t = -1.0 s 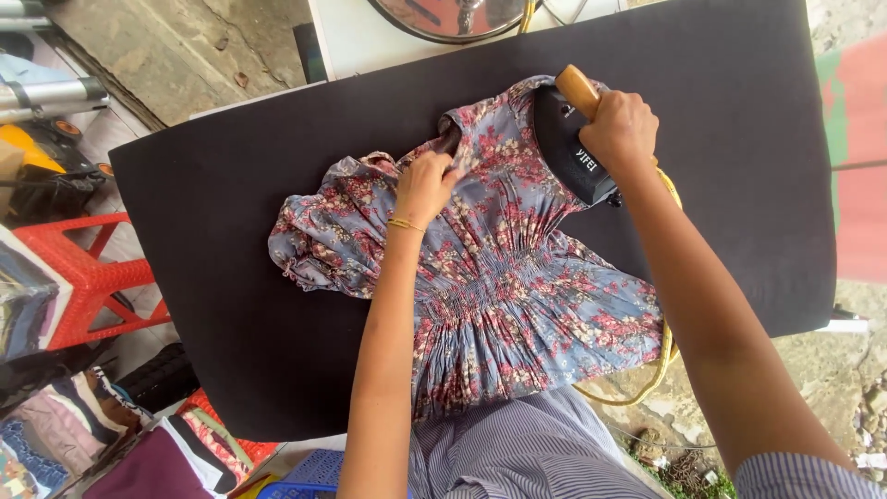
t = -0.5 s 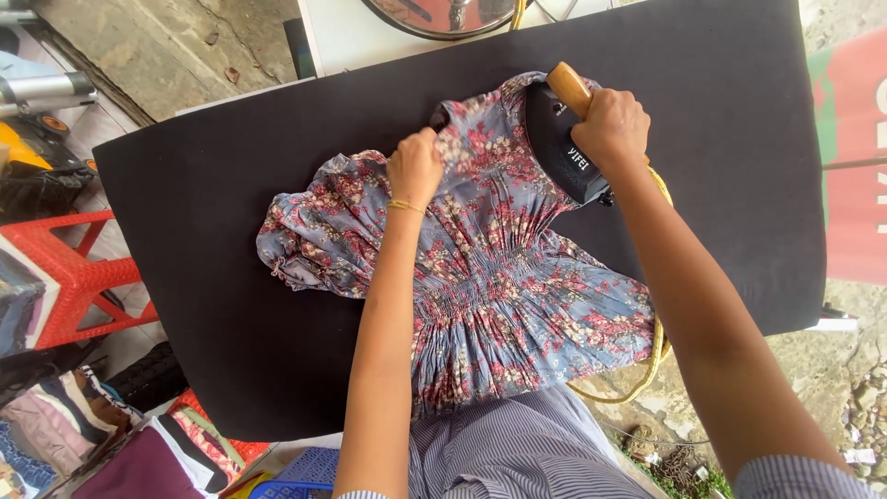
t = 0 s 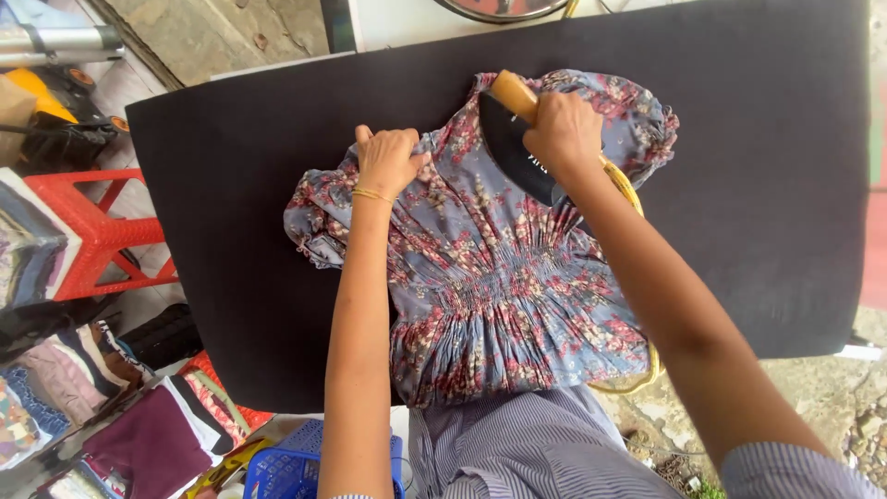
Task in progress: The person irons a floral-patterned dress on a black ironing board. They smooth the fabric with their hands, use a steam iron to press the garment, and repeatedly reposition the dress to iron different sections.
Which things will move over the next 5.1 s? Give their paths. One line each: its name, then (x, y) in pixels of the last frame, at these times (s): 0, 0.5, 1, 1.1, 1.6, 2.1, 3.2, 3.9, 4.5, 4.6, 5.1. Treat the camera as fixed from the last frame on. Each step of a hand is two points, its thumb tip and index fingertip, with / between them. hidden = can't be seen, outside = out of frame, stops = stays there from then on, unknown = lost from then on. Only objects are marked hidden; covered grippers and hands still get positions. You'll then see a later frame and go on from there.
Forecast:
black steam iron with wooden handle: (529, 143) (583, 185) (579, 181) (578, 181) (577, 177) (573, 163) (373, 227) (363, 224) (313, 251) (298, 258) (405, 255)
grey-blue floral dress: (485, 256) (496, 252) (505, 252) (505, 254) (504, 251) (493, 255) (489, 248) (492, 258) (507, 248) (505, 248) (495, 253)
left hand: (428, 159)/(417, 149) (470, 133)/(459, 120) (490, 107)/(472, 111) (488, 102)/(470, 108) (499, 109)/(487, 112) (426, 142)/(411, 125) (292, 250)/(284, 253) (296, 286)/(307, 291) (306, 299)/(313, 298) (305, 309)/(302, 301) (322, 326)/(315, 319)
right hand: (541, 136)/(545, 127) (593, 180)/(595, 169) (589, 179)/(592, 166) (587, 179)/(591, 166) (585, 172)/(589, 161) (587, 157)/(589, 143) (370, 232)/(370, 221) (362, 216)/(363, 208) (299, 254)/(297, 246) (284, 261)/(282, 256) (399, 257)/(395, 247)

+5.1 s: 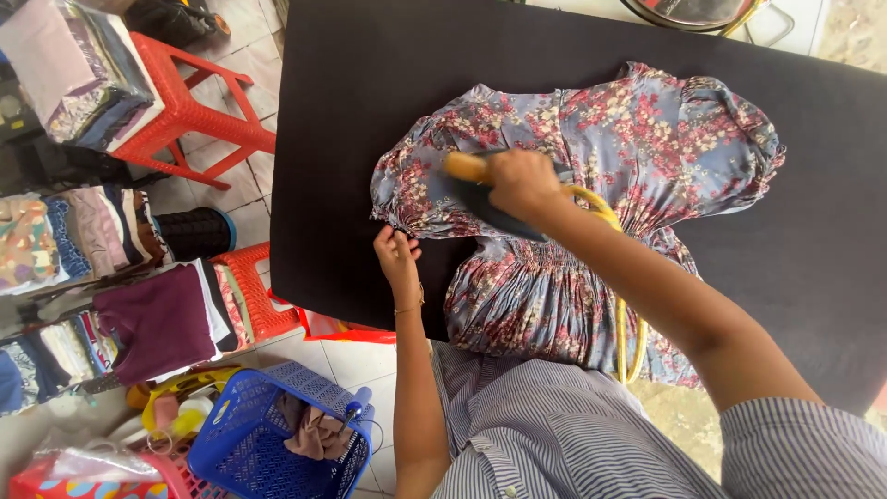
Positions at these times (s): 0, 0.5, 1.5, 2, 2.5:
black steam iron with wooden handle: (504, 190) (515, 171) (605, 270) (524, 246) (531, 346)
left hand: (399, 233)/(390, 227) (465, 264)/(459, 268) (463, 261)/(460, 265) (447, 303)/(436, 314) (433, 301)/(425, 312)
right hand: (499, 188)/(496, 180) (515, 161)/(518, 142) (601, 285)/(605, 270) (514, 259)/(517, 251) (519, 364)/(516, 354)

